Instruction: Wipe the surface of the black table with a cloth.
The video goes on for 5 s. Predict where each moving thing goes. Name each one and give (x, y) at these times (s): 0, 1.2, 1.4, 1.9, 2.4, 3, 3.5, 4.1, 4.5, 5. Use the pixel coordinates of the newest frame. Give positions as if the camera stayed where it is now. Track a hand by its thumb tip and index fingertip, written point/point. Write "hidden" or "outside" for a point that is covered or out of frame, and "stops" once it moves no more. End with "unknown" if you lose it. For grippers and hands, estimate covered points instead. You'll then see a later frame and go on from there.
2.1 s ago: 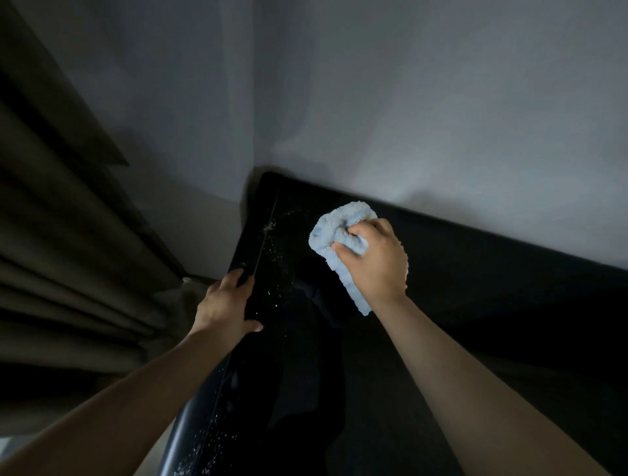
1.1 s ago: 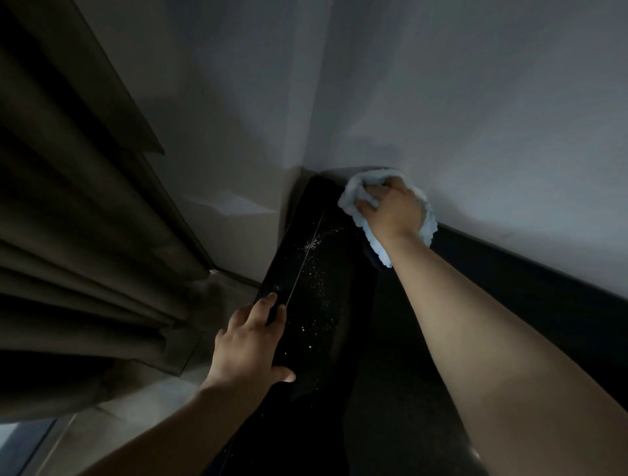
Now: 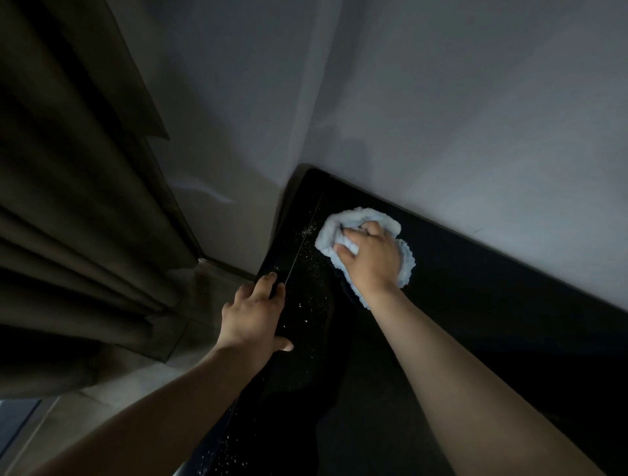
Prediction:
light blue cloth: (365, 249) (345, 318) (342, 331) (330, 380) (304, 463) outside outside outside (336, 424) (372, 245)
left hand: (293, 342)/(283, 276) (244, 416)/(250, 350) (237, 429)/(242, 362) (213, 467)/(230, 396) (206, 468)/(227, 397) (204, 472)/(226, 399) (204, 471)/(225, 400) (202, 465)/(226, 396) (218, 409)/(230, 348) (271, 316)/(262, 269)
right hand: (339, 242)/(345, 230) (318, 318)/(328, 300) (314, 332)/(326, 314) (300, 383)/(310, 362) (269, 471)/(282, 446) outside outside outside (315, 414)/(337, 385) (359, 233)/(365, 220)

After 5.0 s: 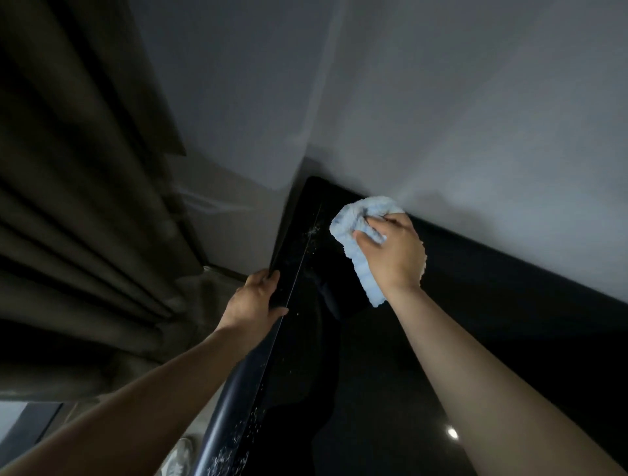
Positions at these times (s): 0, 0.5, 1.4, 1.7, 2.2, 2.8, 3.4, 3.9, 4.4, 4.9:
light blue cloth: (371, 239) (359, 199) (353, 203) (349, 216) (346, 228) (341, 245) (336, 264) (330, 284) (325, 298) (320, 318)
left hand: (286, 305)/(275, 266) (289, 304)/(280, 269) (289, 303)/(282, 268) (288, 303)/(281, 269) (287, 302)/(280, 270) (286, 302)/(279, 268) (257, 348)/(249, 316) (255, 353)/(248, 328) (254, 363)/(248, 347) (239, 400)/(239, 378)
right hand: (359, 230)/(364, 219) (346, 181)/(347, 189) (334, 192)/(338, 194) (330, 207)/(331, 207) (325, 219)/(329, 217) (320, 237)/(324, 232) (313, 256)/(320, 243) (306, 280)/(315, 265) (301, 293)/(310, 278) (295, 316)/(304, 300)

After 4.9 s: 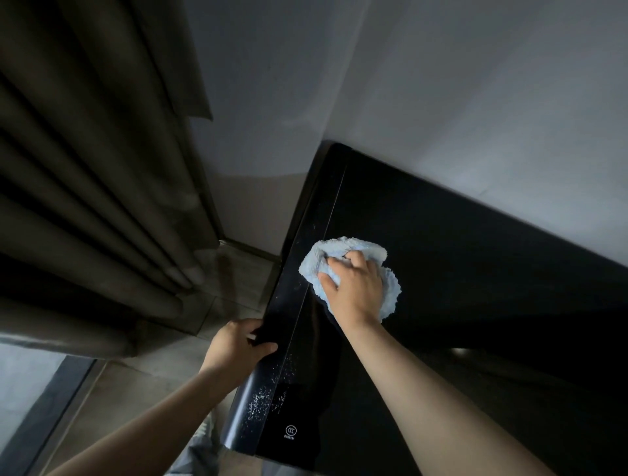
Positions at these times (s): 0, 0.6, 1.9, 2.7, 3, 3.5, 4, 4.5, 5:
light blue cloth: (348, 275) (342, 298) (326, 375) (305, 441) outside outside (340, 381) (367, 217) (363, 152)
left hand: (275, 347)/(273, 329) (275, 345)/(267, 324) (278, 341)/(271, 337) (278, 339)/(264, 321) (279, 340)/(264, 321) (279, 340)/(265, 323) (247, 338)/(242, 322) (247, 283)/(244, 258) (263, 247)/(262, 229)
right hand: (325, 272)/(333, 258) (319, 301)/(327, 289) (298, 379)/(307, 362) (272, 452)/(284, 434) outside/(271, 470) outside/(303, 475) (325, 367)/(343, 341) (354, 205)/(359, 191) (350, 137)/(352, 144)

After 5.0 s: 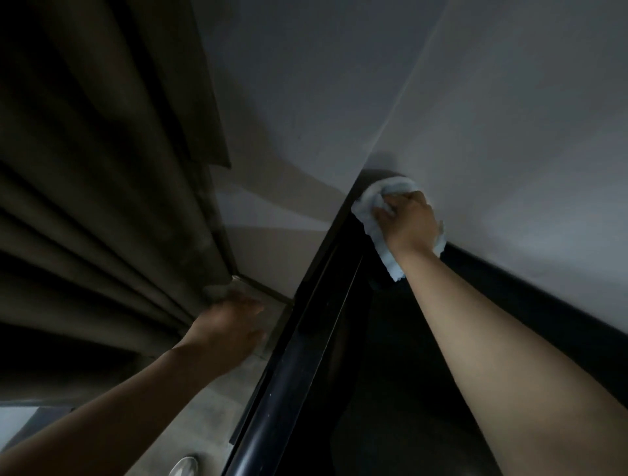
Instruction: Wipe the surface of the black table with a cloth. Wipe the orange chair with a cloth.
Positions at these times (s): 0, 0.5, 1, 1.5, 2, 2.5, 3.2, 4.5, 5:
light blue cloth: (394, 221) (386, 224) (358, 259) (328, 305) (300, 366) (258, 451) outside hidden hidden
left hand: (264, 325)/(266, 300) (259, 328)/(258, 304) (222, 354)/(225, 337) (182, 384)/(182, 373) (121, 436)/(118, 417) outside/(84, 451) outside unknown
right hand: (381, 203)/(382, 208) (359, 216)/(364, 207) (329, 266)/(335, 255) (289, 317)/(297, 299) (259, 377)/(269, 355) (215, 463)/(229, 433) outside unknown

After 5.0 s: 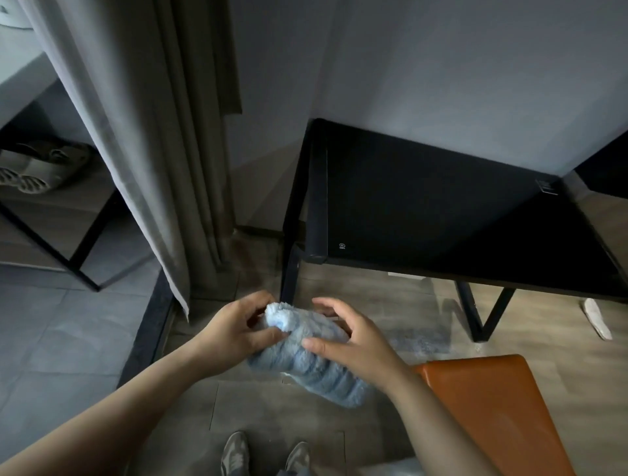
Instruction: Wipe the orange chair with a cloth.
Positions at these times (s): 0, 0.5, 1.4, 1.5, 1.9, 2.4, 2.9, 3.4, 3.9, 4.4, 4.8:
light blue cloth: (308, 354) (337, 330) (304, 281) (298, 286) (312, 322) (377, 385) outside outside outside outside outside
left hand: (288, 332)/(276, 324) (333, 309)/(320, 289) (288, 266)/(286, 272) (283, 268)/(277, 271) (311, 295)/(306, 303) (381, 365)/(372, 356) outside outside outside outside outside
right hand: (303, 341)/(310, 297) (340, 310)/(341, 300) (305, 264)/(313, 270) (300, 268)/(309, 276) (320, 303)/(321, 305) (412, 384)/(417, 373) outside outside outside outside outside

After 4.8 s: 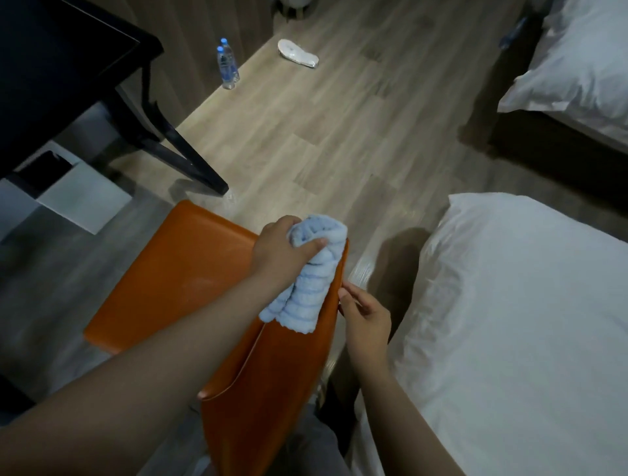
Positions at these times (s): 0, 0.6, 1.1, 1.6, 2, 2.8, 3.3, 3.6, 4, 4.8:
light blue cloth: (308, 273) (319, 272) (302, 275) (281, 287) (275, 298) (286, 262) (277, 268) (270, 285) (286, 293) (292, 311)
left hand: (325, 236)/(306, 233) (340, 244)/(326, 235) (317, 241)/(313, 238) (295, 257)/(292, 266) (284, 271)/(282, 278) (292, 235)/(291, 240) (279, 242)/(274, 246) (274, 253)/(271, 256) (293, 259)/(286, 256) (311, 284)/(302, 280)
right hand: (344, 291)/(340, 279) (344, 293)/(345, 280) (345, 293)/(343, 279) (343, 290)/(342, 277) (343, 292)/(343, 280) (344, 292)/(342, 279) (344, 293)/(343, 280) (344, 293)/(342, 281) (341, 327)/(331, 314) (352, 300)/(347, 288)

